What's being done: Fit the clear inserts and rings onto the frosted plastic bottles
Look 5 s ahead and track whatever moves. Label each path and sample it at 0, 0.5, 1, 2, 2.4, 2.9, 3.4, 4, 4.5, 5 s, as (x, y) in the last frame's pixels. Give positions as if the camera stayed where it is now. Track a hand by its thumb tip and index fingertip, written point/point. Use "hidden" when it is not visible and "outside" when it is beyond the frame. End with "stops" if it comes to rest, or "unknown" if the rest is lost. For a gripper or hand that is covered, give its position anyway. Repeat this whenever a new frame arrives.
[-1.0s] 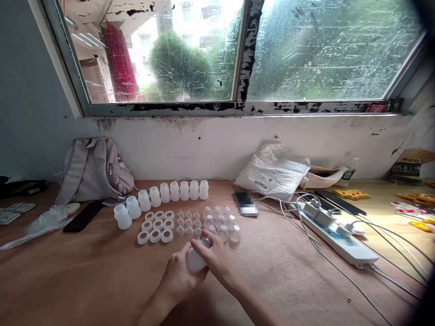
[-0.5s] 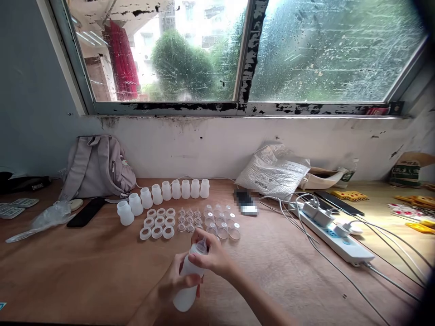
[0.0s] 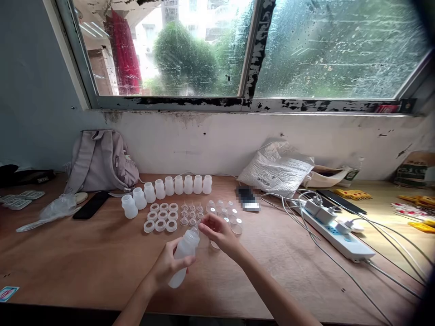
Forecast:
frosted plastic bottle: (181, 263) (174, 266) (177, 253) (217, 188) stops
white plastic screw ring: (192, 238) (185, 239) (192, 227) (194, 237) (194, 239) (188, 225) (185, 226) (183, 233) (149, 239) (146, 238)
clear silicone nipple insert: (196, 230) (190, 231) (194, 222) (194, 235) (195, 236) (189, 224) (188, 225) (188, 233) (186, 227) (184, 229)
left hand: (196, 256)/(191, 254) (184, 255)/(188, 252) (172, 238)/(185, 238) (201, 228)/(199, 208) (197, 249)/(198, 232) (189, 230)/(192, 218) (185, 227)/(189, 218) (186, 237)/(187, 224) (152, 244)/(149, 238) (150, 241)/(144, 234)
right hand: (200, 225)/(203, 228) (194, 226)/(196, 232) (195, 220)/(196, 224) (213, 185)/(220, 178) (214, 186)/(218, 179) (213, 186)/(215, 182) (191, 229)/(189, 227) (192, 240)/(188, 233) (190, 236)/(184, 229) (188, 230)/(185, 224)

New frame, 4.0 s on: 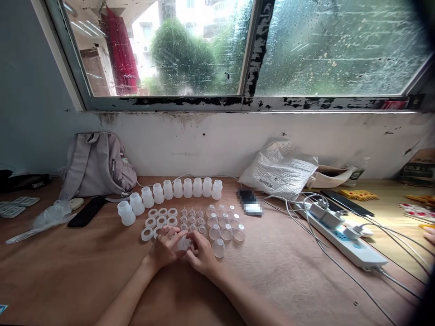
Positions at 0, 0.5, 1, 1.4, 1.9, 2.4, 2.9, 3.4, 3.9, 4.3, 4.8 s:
white plastic screw ring: (182, 243) (146, 249) (143, 248) (141, 249) (136, 228) stops
clear dome cap: (218, 248) (218, 248) (218, 248) (218, 244) (240, 227) (243, 225) stops
left hand: (185, 246)/(186, 232) (150, 254)/(147, 247) (147, 251)/(141, 244) (146, 250)/(139, 244) (137, 230)/(135, 223) (139, 230)/(140, 222) (177, 228)/(183, 224) (174, 231)/(180, 228) (160, 224)/(165, 220) (174, 233)/(171, 227) (177, 232)/(178, 223)
right hand: (192, 250)/(187, 242) (189, 244)/(183, 237) (188, 238)/(184, 231) (213, 242)/(212, 235) (239, 235)/(239, 223) (247, 223)/(246, 215) (251, 210)/(253, 203) (254, 203)/(252, 198) (184, 253)/(178, 251) (191, 240)/(189, 234) (189, 243)/(186, 237)

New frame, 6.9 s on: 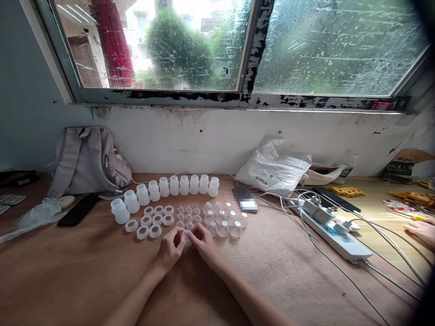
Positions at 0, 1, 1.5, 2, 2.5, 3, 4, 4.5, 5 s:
clear silicone nipple insert: (187, 235) (192, 235) (193, 236) (190, 233) (192, 231) (189, 232) (192, 227) (200, 220) (197, 225)
white plastic screw ring: (186, 237) (190, 237) (191, 238) (190, 234) (191, 233) (188, 235) (188, 228) (196, 220) (191, 225)
frosted plastic bottle: (120, 211) (120, 211) (120, 211) (120, 211) (120, 211) (120, 211) (116, 211) (176, 227) (175, 229)
left hand: (184, 236)/(186, 236) (187, 243)/(194, 232) (190, 244)/(194, 232) (189, 238)/(190, 227) (187, 239)/(192, 225) (180, 237)/(189, 225) (126, 211)/(114, 212) (176, 235)/(175, 219) (175, 236)/(175, 220)
right hand: (188, 232)/(192, 237) (194, 235)/(196, 235) (194, 236)/(197, 236) (193, 229)/(194, 230) (191, 231)/(192, 228) (193, 229)/(192, 224) (193, 229)/(193, 226) (202, 224)/(202, 218) (198, 227)/(196, 221)

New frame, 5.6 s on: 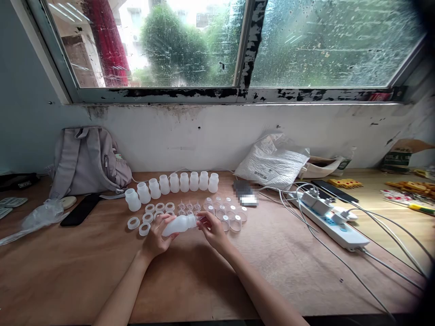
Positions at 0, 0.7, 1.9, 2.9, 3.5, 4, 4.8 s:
clear silicone nipple insert: (198, 220) (199, 220) (198, 221) (203, 217) (213, 218) (193, 197) (205, 209)
white plastic screw ring: (192, 221) (193, 220) (192, 222) (199, 221) (209, 221) (189, 202) (200, 212)
frosted plastic bottle: (176, 225) (177, 226) (176, 226) (188, 233) (199, 229) (180, 211) (189, 218)
clear dome cap: (213, 224) (213, 224) (213, 224) (213, 224) (213, 224) (213, 224) (217, 206)
left hand: (176, 232)/(177, 218) (175, 232)/(177, 219) (176, 232)/(178, 219) (195, 242)/(189, 236) (199, 234)/(199, 221) (185, 215)/(177, 206) (191, 223)/(187, 211)
right hand: (198, 222)/(196, 217) (200, 223)/(198, 217) (200, 219)/(201, 221) (198, 225)/(196, 215) (206, 218)/(204, 214) (217, 218)/(211, 212) (222, 203)/(218, 198)

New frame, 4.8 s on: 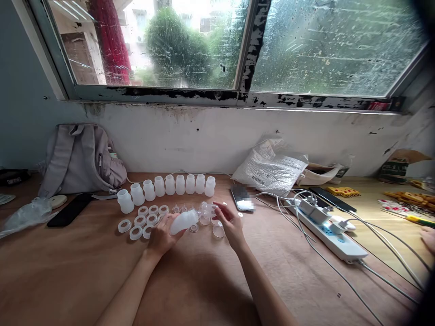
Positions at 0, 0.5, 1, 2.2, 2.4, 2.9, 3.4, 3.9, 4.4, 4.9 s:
clear silicone nipple insert: (200, 214) (204, 218) (202, 219) (203, 223) (203, 224) (204, 224) (204, 222) (204, 219) (201, 209) (105, 190)
white plastic screw ring: (194, 216) (198, 220) (196, 222) (197, 225) (197, 226) (198, 226) (198, 225) (200, 227) (196, 216) (107, 195)
frosted plastic bottle: (181, 223) (184, 227) (184, 229) (185, 233) (185, 234) (185, 234) (184, 232) (188, 243) (182, 235) (115, 205)
clear dome cap: (212, 211) (206, 217) (205, 218) (203, 224) (203, 225) (203, 225) (204, 223) (204, 220) (200, 210) (105, 189)
left hand: (184, 228)/(180, 215) (186, 235)/(183, 221) (186, 236)/(183, 221) (186, 240)/(184, 226) (186, 240)/(184, 227) (187, 241)/(185, 227) (186, 239)/(185, 225) (194, 242)/(196, 240) (186, 233)/(191, 229) (122, 208)/(112, 202)
right hand: (217, 209)/(213, 203) (210, 213)/(205, 209) (207, 214)/(204, 214) (206, 218)/(202, 222) (205, 218)/(202, 222) (207, 218)/(203, 222) (208, 218)/(201, 215) (206, 219)/(203, 212) (210, 219)/(205, 211) (197, 226)/(193, 222)

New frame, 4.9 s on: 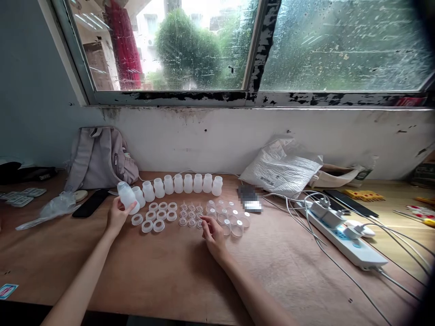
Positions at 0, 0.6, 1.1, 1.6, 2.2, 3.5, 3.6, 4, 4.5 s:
white plastic screw ring: (158, 225) (158, 225) (158, 225) (162, 224) (195, 221) (198, 226) (198, 227) (201, 228) (193, 221)
left hand: (135, 203)/(127, 197) (133, 207)/(119, 200) (159, 227)/(159, 224) (164, 226)/(163, 226) (197, 218)/(199, 219) (201, 228)/(203, 221) (201, 230)/(203, 222) (201, 233)/(205, 222) (193, 221)/(194, 218)
right hand: (203, 222)/(200, 219) (202, 223)/(198, 221) (207, 224)/(205, 220) (201, 226)/(201, 222) (203, 223)/(203, 216) (205, 225)/(206, 224) (205, 225)/(206, 225) (207, 225)/(209, 225) (203, 220)/(199, 218)

